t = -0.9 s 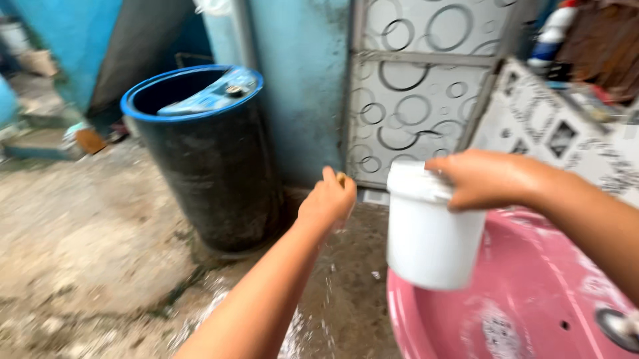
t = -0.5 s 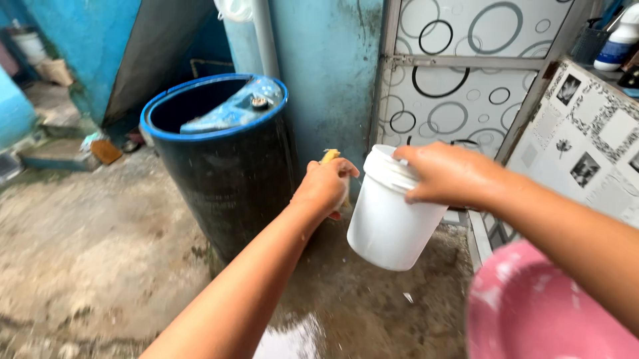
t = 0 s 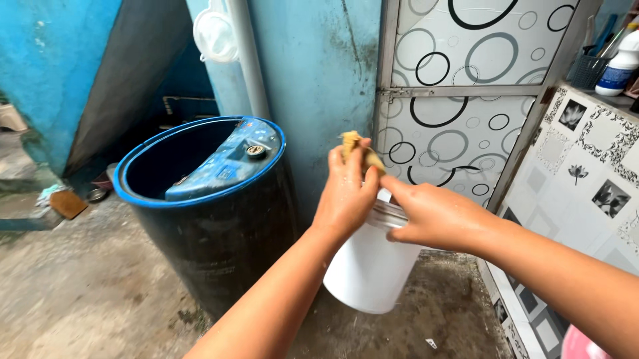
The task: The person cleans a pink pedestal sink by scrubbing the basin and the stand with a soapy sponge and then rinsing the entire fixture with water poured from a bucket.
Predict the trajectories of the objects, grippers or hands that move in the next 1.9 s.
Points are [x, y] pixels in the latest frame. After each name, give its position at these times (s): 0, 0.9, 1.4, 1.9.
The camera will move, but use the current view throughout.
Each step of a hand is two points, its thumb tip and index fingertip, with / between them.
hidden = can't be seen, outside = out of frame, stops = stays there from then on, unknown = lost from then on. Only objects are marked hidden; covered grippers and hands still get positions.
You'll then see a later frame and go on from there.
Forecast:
white plastic bucket: [371, 259] [408, 158] [444, 106] [504, 104]
yellow sponge: [359, 151] [420, 67] [531, 77] outside
left hand: [375, 168]/[362, 140] [433, 81]/[435, 65] [479, 50]/[483, 40] [539, 59]/[544, 52]
right hand: [392, 238]/[380, 182] [431, 105]/[432, 99] [537, 85]/[549, 85] outside

